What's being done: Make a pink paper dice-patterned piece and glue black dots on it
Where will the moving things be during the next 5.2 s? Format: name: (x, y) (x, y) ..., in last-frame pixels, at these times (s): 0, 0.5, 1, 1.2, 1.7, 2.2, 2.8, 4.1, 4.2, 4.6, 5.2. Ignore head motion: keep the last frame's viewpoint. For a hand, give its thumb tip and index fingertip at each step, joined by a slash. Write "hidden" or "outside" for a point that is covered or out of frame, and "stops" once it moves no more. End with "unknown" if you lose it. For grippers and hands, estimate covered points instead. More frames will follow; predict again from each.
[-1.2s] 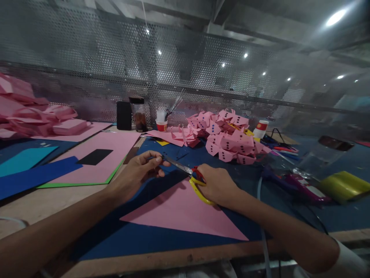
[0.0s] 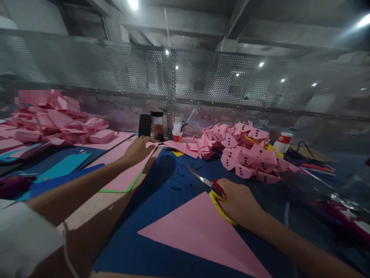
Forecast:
scissors with red and yellow handles: (213, 188) (214, 189) (215, 190) (215, 186) (215, 180) (215, 180) (214, 182) stops
small black paper strip: (176, 188) (176, 188) (176, 188) (176, 188) hidden hidden hidden hidden hidden hidden (177, 175)
left hand: (156, 147)/(156, 145) (151, 132)/(144, 127) (147, 132)/(140, 127) (146, 130)/(139, 125) (165, 162)/(165, 162) (175, 184)/(177, 185) (172, 185)/(174, 189) (172, 188)/(173, 188) (172, 188)/(173, 188) (173, 188)/(172, 188) (177, 178)/(175, 179)
right hand: (215, 194)/(220, 194) (217, 195)/(221, 196) (220, 195)/(221, 196) (219, 192)/(222, 194) (216, 186)/(222, 186) (216, 187)/(223, 187) (216, 187)/(221, 187) (212, 190)/(221, 189) stops

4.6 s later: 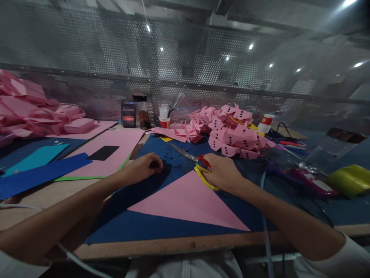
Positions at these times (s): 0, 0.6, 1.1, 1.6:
small black paper strip: hidden (163, 156) (186, 174) (181, 164)
left hand: (161, 170)/(161, 170) (164, 159)/(162, 160) (188, 175)/(184, 176) (183, 168)/(179, 169)
right hand: (198, 168)/(207, 167) (198, 166)/(206, 168) (192, 175)/(194, 174) (196, 171)/(201, 171)

